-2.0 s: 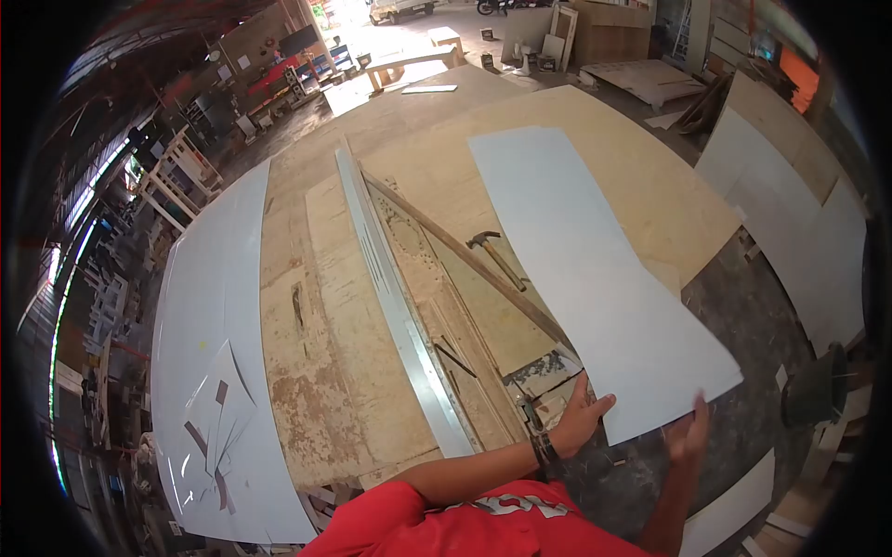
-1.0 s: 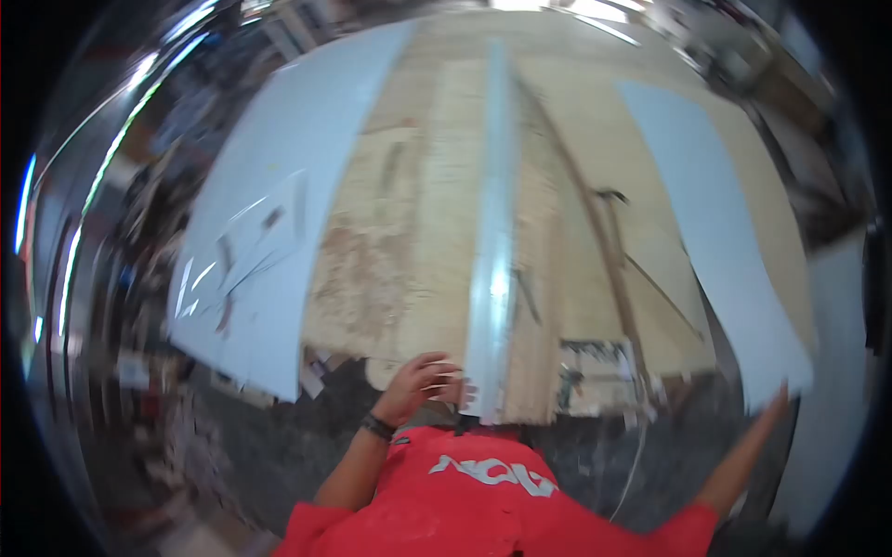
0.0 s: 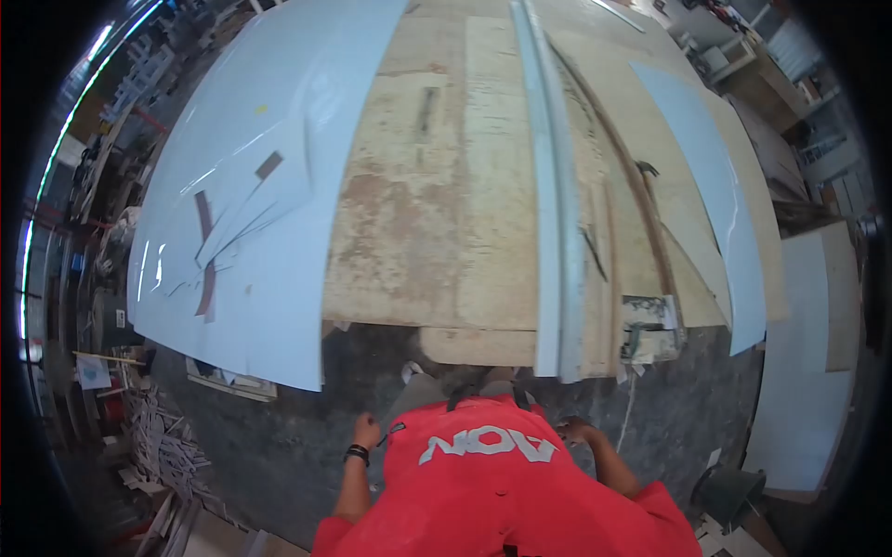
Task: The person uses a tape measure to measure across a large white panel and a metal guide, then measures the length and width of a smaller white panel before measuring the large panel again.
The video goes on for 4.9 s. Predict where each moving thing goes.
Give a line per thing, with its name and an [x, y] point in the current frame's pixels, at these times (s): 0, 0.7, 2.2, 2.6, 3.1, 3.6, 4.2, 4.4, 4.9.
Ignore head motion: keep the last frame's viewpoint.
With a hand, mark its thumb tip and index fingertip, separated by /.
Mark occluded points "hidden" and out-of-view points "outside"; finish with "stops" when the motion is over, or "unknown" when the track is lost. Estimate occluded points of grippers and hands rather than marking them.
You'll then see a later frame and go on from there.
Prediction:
yellow tape measure: hidden [279, 450] [400, 284] [413, 257] [393, 249] [373, 230] [350, 228] [293, 192] [295, 144]
stack of white and brown laminate offcuts: [240, 223] [240, 223] [232, 210] [215, 220] [214, 222] [214, 215] stops
left hand: [374, 420]/[374, 418] [262, 445]/[268, 452] [302, 189]/[299, 173] [283, 210]/[274, 194] [281, 210]/[279, 198] [340, 218]/[343, 200] [358, 226]/[366, 229] [306, 206]/[309, 207] [299, 144]/[299, 146]
right hand: [559, 434]/[559, 429] [434, 396]/[437, 386] [416, 259]/[399, 259] [428, 233]/[415, 230] [408, 226]/[396, 227] [379, 217]/[386, 214] [396, 225]/[402, 215] [515, 191]/[525, 185] [559, 237]/[573, 239]

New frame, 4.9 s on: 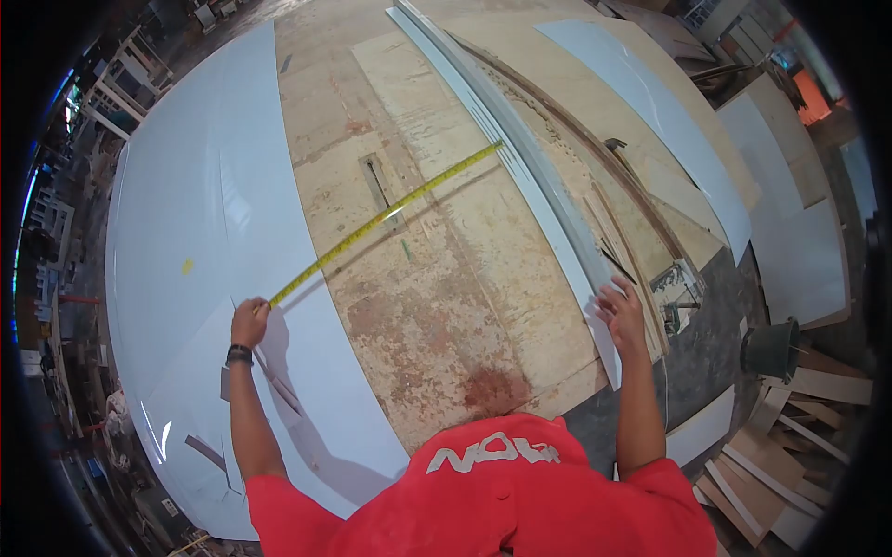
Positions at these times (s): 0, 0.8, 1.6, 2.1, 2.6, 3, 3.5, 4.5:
yellow tape measure: [261, 308] [283, 267] [284, 259] stops
left hand: [267, 307]/[267, 306] [290, 262]/[289, 263] [286, 257]/[289, 257] stops
right hand: [608, 290]/[612, 278] [675, 318]/[676, 315] [696, 293]/[687, 300] [700, 294]/[692, 285] [689, 295]/[689, 294] [716, 297]/[716, 275] [613, 303]/[623, 285] [596, 291]/[614, 281]

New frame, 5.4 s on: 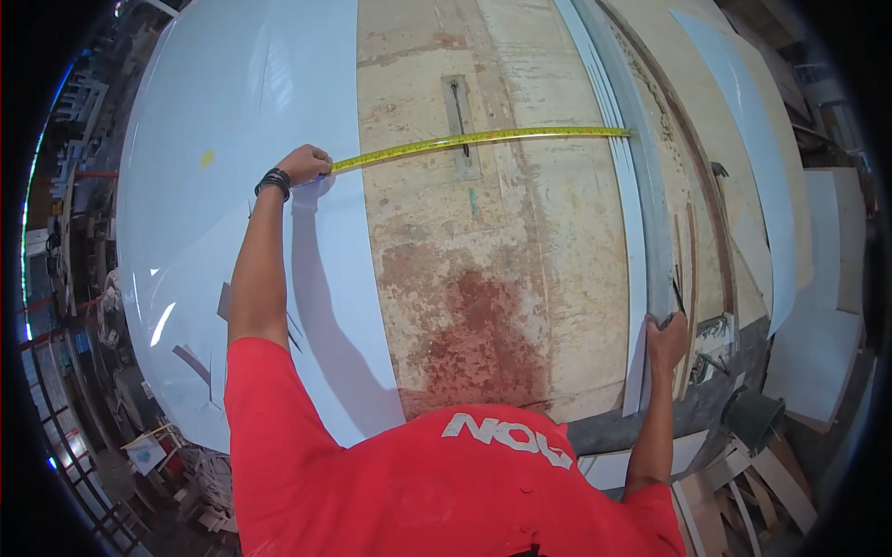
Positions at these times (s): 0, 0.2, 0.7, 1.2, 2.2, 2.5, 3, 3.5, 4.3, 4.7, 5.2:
yellow tape measure: [323, 170] [323, 171] [323, 170] [323, 170] [323, 170] [323, 170] [312, 183] [302, 266] [361, 364] [395, 467] [370, 516]
long metal guide: [645, 167] [645, 168] [645, 166] [644, 166] [642, 166] [642, 167] [675, 181] [616, 241] stops
left hand: [326, 168]/[329, 170] [325, 169]/[327, 170] [326, 167]/[328, 171] [325, 168]/[329, 170] [325, 168]/[329, 170] [325, 168]/[328, 171] [319, 180]/[317, 183] [303, 259]/[308, 262] [368, 364]/[368, 357] [388, 464]/[394, 459] [365, 517]/[369, 512]
right hand: [652, 319]/[671, 321] [652, 319]/[672, 321] [651, 319]/[671, 321] [652, 319]/[671, 321] [652, 320]/[671, 320] [652, 320]/[671, 321] [649, 367]/[667, 355] [680, 425]/[672, 419] [691, 371]/[685, 360] [602, 377]/[605, 362] [488, 436]/[483, 422]

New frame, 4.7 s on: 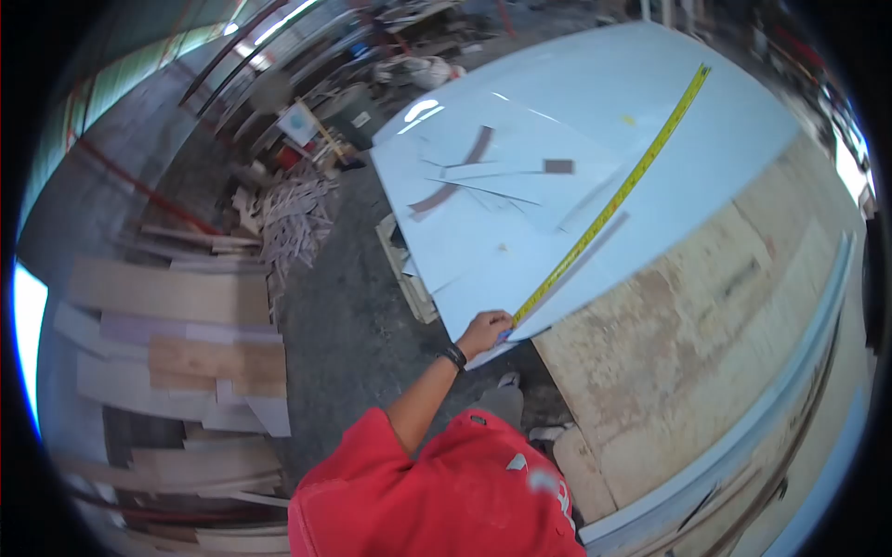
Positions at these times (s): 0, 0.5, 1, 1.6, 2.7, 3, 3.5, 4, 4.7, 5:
yellow tape measure: [505, 331] [393, 331] [353, 372] [364, 404] [373, 404] [375, 406] [370, 407] [325, 345] [338, 349] [328, 382]
large white panel: [592, 160] [592, 160] [592, 160] [592, 160] [592, 160] [592, 160] [592, 160] [592, 160] [592, 160] [452, 174]
left hand: [509, 323]/[511, 329] [393, 325]/[399, 329] [352, 363]/[356, 367] [365, 410]/[364, 409] [372, 402]/[374, 405] [375, 407]/[375, 410] [371, 406]/[372, 407] [325, 339]/[327, 342] [339, 343]/[343, 347] [328, 375]/[332, 378]
right hand: [603, 496]/[615, 493] [516, 423]/[525, 415] [477, 422]/[485, 415] [476, 421]/[484, 415] [481, 428]/[485, 418] [477, 424]/[482, 416] [472, 423]/[476, 415] [457, 421]/[471, 419] [412, 333]/[417, 307] [407, 307]/[401, 275]

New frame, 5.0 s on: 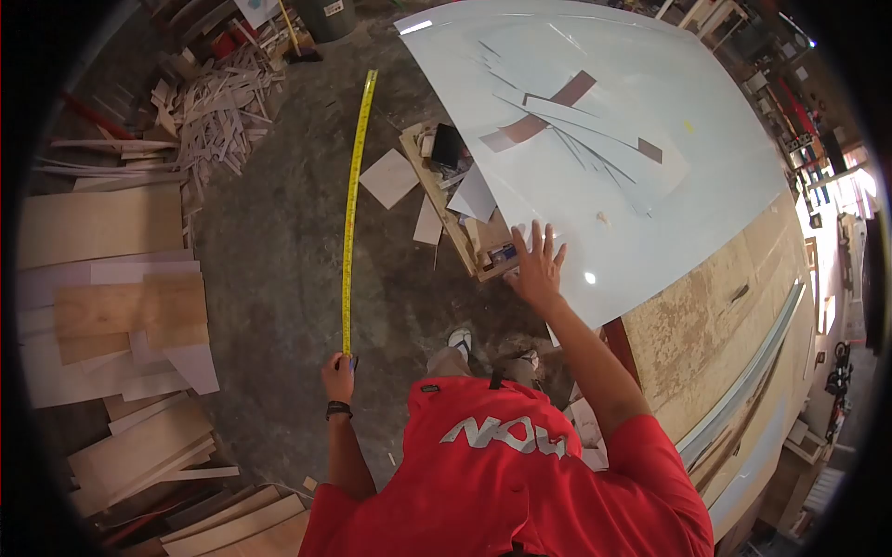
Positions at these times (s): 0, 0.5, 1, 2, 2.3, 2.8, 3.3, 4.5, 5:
yellow tape measure: [346, 363] [357, 370] [365, 375] [358, 383] stops
large white panel: [648, 146] [627, 148] [622, 154] [649, 158] [655, 162] stops
left hand: [345, 354]/[348, 357] [356, 363]/[358, 364] [365, 369]/[366, 370] [357, 376]/[359, 378] stops
right hand: [514, 272]/[518, 230] [548, 238]/[536, 214] [525, 258]/[507, 234] [571, 223]/[538, 199] stops

